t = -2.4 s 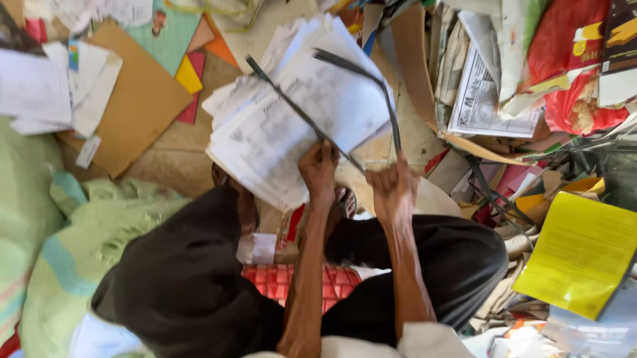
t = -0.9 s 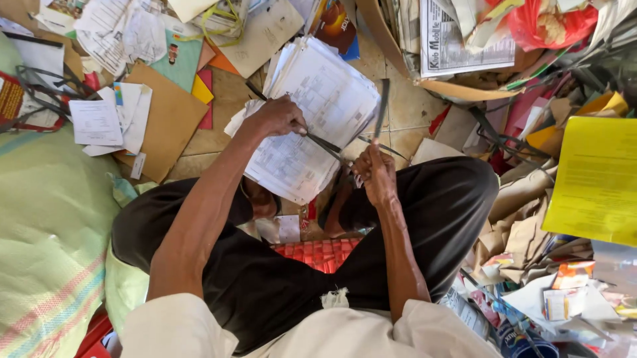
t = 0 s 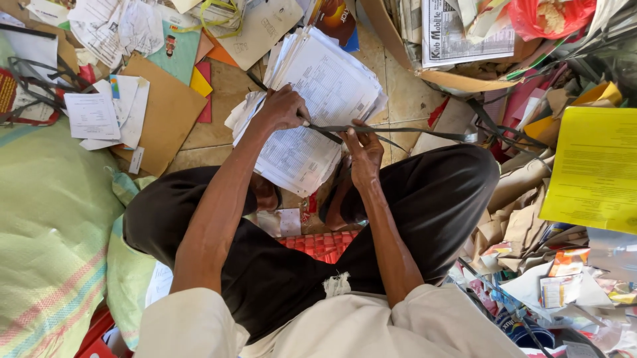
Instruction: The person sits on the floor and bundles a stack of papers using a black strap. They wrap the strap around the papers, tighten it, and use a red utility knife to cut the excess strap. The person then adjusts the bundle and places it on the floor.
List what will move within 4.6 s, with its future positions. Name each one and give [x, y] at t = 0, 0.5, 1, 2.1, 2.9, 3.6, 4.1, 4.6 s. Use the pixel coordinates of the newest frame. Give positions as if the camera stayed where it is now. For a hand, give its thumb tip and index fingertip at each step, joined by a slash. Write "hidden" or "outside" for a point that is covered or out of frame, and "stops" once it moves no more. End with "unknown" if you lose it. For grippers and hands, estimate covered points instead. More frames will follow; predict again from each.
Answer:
black strap: [324, 130] [330, 130] [322, 131] [315, 130] [320, 132] [295, 125] [318, 113] [325, 117]
left hand: [306, 123]/[308, 124] [314, 121]/[315, 120] [308, 118]/[313, 121] [308, 123]/[310, 121] [312, 125]/[313, 123] [302, 124]/[301, 119] [320, 132]/[324, 126] [281, 82]/[288, 102]
right hand: [351, 130]/[355, 120] [358, 116]/[359, 113] [342, 133]/[339, 118] [321, 133]/[322, 134] [334, 138]/[327, 144] [326, 125]/[320, 132] [418, 58]/[419, 54] [378, 157]/[382, 140]

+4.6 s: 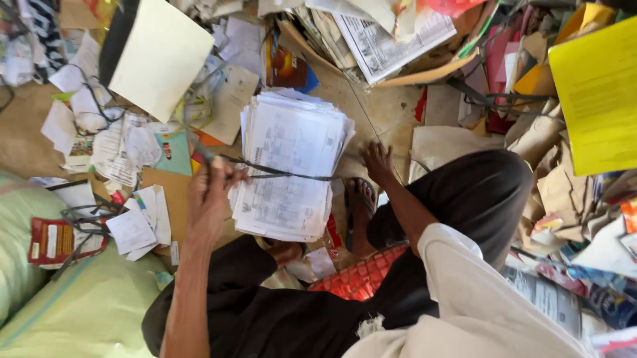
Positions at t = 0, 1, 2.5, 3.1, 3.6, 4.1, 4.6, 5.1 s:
black strap: [264, 171] [285, 203] [298, 202] [297, 193] [287, 191] [286, 195] [289, 200] [284, 201]
left hand: [211, 161]/[226, 173] [304, 160]/[323, 162] [350, 201]/[352, 209] [343, 191]/[357, 186] [340, 185]/[342, 171] [336, 176]/[344, 171] [330, 179]/[337, 180] [332, 189]/[330, 165]
right hand: [368, 167]/[364, 151] [333, 202]/[329, 195] [377, 202]/[383, 217] [384, 192]/[383, 197] [390, 189]/[393, 197] [388, 194]/[390, 214] [418, 157]/[421, 151] [342, 177]/[335, 175]

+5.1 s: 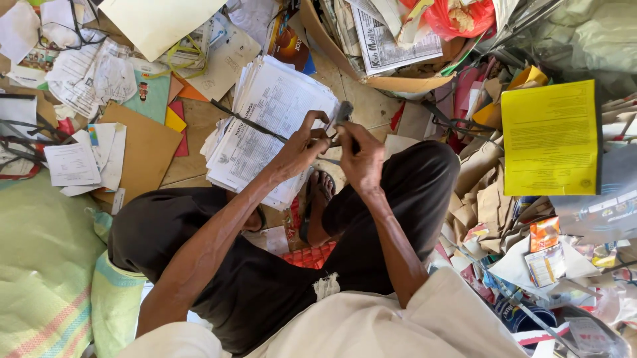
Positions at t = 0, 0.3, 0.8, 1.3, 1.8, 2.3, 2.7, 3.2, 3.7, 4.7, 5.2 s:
left hand: [328, 140]/[330, 120] [342, 151]/[342, 142] [342, 120]/[350, 124] [343, 123]/[347, 129] [340, 136]/[344, 132] [330, 122]/[330, 126] [328, 120]/[330, 125] [342, 136]/[347, 130] [337, 132]/[342, 116] [341, 139]/[343, 133] [335, 139]/[336, 129]
right hand: [340, 128]/[334, 125] [384, 143]/[379, 155] [384, 123]/[399, 87] [388, 96]/[386, 91] [359, 134]/[360, 146] [373, 104]/[364, 114] [335, 137]/[325, 132] [346, 123]/[352, 111] [337, 133]/[338, 118] [341, 145]/[339, 130] [346, 148]/[345, 159]

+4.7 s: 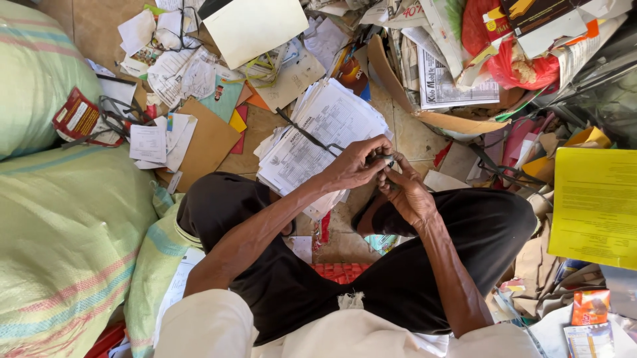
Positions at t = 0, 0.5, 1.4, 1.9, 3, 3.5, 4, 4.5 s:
black strap: [330, 149] [328, 150] [300, 150] [306, 140] [313, 136] [347, 155] stops
left hand: [388, 162]/[391, 157] [381, 162]/[385, 152] [371, 140]/[370, 147] [365, 152]/[374, 150] [382, 145]/[384, 144] [333, 171]/[341, 152] [332, 173]/[335, 154] [333, 169]/[335, 154]
right hand: [386, 168]/[386, 155] [389, 173]/[386, 183] [443, 154]/[439, 176] [477, 165]/[482, 161] [378, 155]/[378, 134] [381, 160]/[381, 153] [379, 172]/[379, 160] [377, 170]/[375, 159]

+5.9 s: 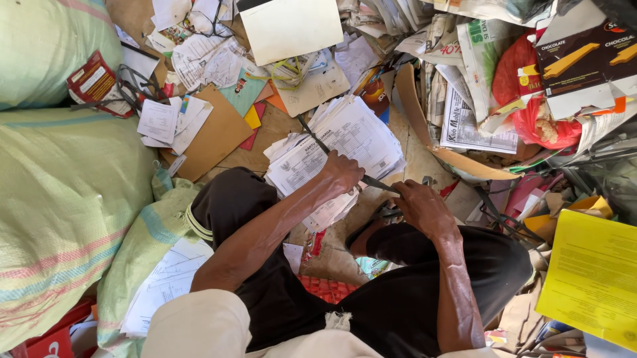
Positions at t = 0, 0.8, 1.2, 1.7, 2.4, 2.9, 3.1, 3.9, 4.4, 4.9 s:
black strap: [368, 180] [369, 181] [370, 181] [371, 182] [356, 171] [358, 169] [360, 173] [337, 150] [331, 148] [341, 152]
left hand: [351, 184]/[354, 176] [353, 181]/[354, 177] [354, 179]/[356, 176] [353, 181]/[357, 176] [380, 102]/[380, 51] [339, 173]/[352, 157] [345, 174]/[355, 156] [394, 176]/[402, 174] [413, 178]/[415, 177] [416, 132]/[416, 128]
right hand: [394, 199]/[393, 189] [396, 201]/[394, 191] [397, 200]/[394, 191] [395, 199]/[392, 191] [397, 200]/[394, 188] [398, 194]/[395, 186] [396, 197]/[395, 187] [414, 181]/[413, 178] [427, 182]/[425, 177] [415, 165]/[456, 136]

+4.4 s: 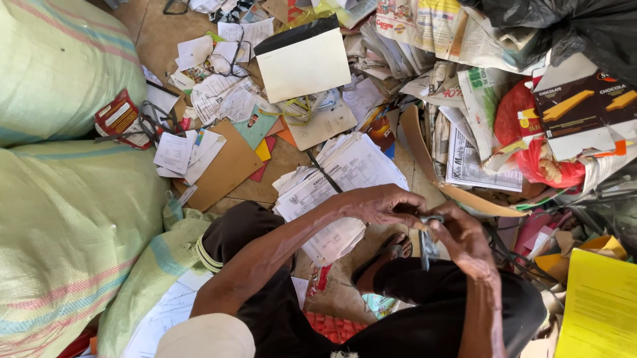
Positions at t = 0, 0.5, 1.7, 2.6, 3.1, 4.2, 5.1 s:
stack of white papers: [339, 193] [339, 193] [339, 193] [343, 210] [339, 217] [286, 191] [290, 196]
black strap: [338, 189] [348, 195] [373, 209] [335, 217] [334, 225] [278, 197] [285, 209]
left hand: [417, 224]/[420, 223] [420, 180]/[420, 175] [420, 183]/[415, 181] [346, 194]/[330, 175] [332, 206]/[316, 196] [265, 189]/[244, 179] [282, 203]/[255, 172]
right hand: [431, 227]/[429, 222] [419, 211]/[458, 186] [466, 202]/[460, 210] [376, 228]/[373, 226] [381, 206]/[374, 203] [298, 191]/[299, 191] [346, 187]/[344, 192]

